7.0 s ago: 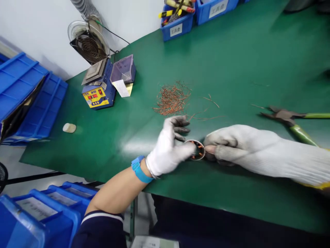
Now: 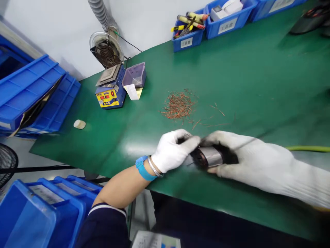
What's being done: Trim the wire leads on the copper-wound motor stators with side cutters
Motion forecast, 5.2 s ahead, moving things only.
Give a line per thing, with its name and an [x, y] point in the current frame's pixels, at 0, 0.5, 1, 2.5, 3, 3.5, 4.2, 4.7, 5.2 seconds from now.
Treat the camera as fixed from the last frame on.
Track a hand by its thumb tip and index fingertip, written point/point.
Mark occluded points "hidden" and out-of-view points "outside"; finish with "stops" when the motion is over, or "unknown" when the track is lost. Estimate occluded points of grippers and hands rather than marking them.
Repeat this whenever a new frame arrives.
copper-wound motor stator: [207, 157] [213, 163] [211, 158] [202, 146] [200, 147] [198, 148] [195, 152] [196, 152] [198, 146]
left hand: [199, 135]/[190, 145] [194, 138]/[190, 137] [212, 163]/[205, 134] [218, 155]/[193, 143] [225, 165]/[200, 149] [207, 148]/[187, 150] [201, 138]/[197, 141] [201, 146]/[187, 147] [200, 139]/[195, 144]
right hand: [213, 163]/[204, 146] [220, 169]/[204, 150] [217, 163]/[202, 144] [218, 126]/[214, 129] unknown

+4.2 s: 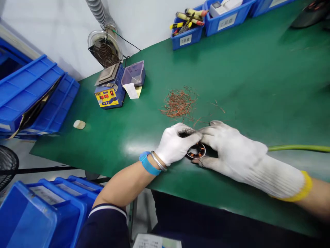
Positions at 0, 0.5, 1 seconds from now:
left hand: [201, 135]/[197, 138] [201, 143]/[187, 144] [201, 137]/[195, 141]

